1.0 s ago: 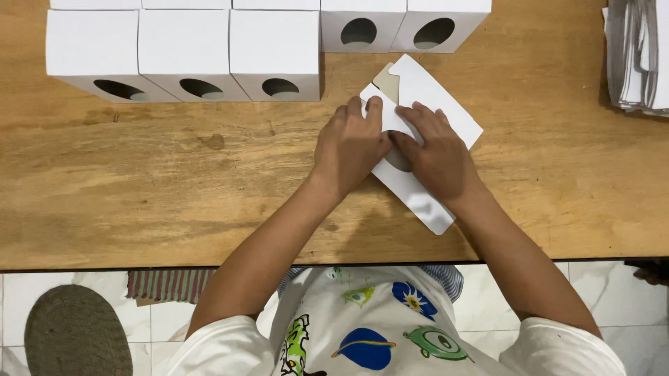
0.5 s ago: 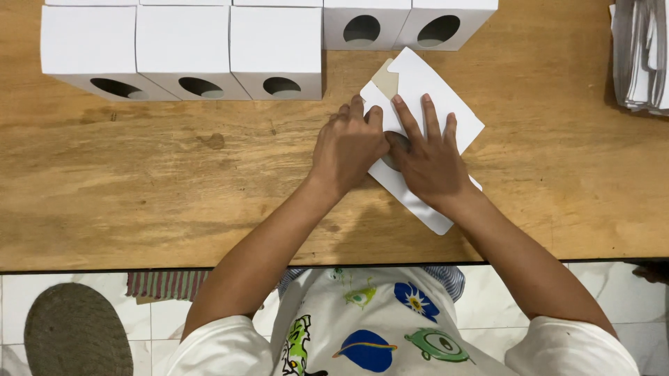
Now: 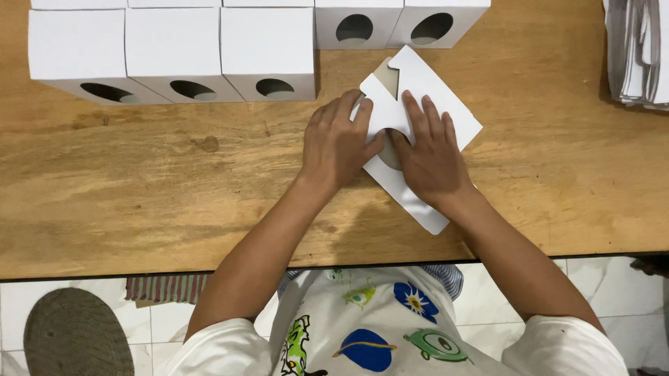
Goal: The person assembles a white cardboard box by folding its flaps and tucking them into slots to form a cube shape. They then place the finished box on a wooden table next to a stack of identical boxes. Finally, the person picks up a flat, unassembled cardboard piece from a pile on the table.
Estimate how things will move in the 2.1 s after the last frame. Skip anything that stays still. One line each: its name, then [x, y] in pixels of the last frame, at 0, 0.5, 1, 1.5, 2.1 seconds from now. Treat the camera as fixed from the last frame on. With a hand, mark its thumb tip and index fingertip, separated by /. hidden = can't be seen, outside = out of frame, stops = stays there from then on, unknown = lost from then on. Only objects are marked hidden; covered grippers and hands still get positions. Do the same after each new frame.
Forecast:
white cardboard box blank with round window: [416, 138] [419, 131] [438, 137] [445, 134] [443, 142]
left hand: [380, 132]/[365, 104] [387, 134]/[367, 100] [400, 197]/[405, 161] [419, 208]/[406, 174] [399, 190]/[389, 174]
right hand: [401, 145]/[392, 134] [430, 155]/[408, 134] [443, 139]/[440, 149] [481, 138]/[468, 92] [450, 150]/[430, 90]

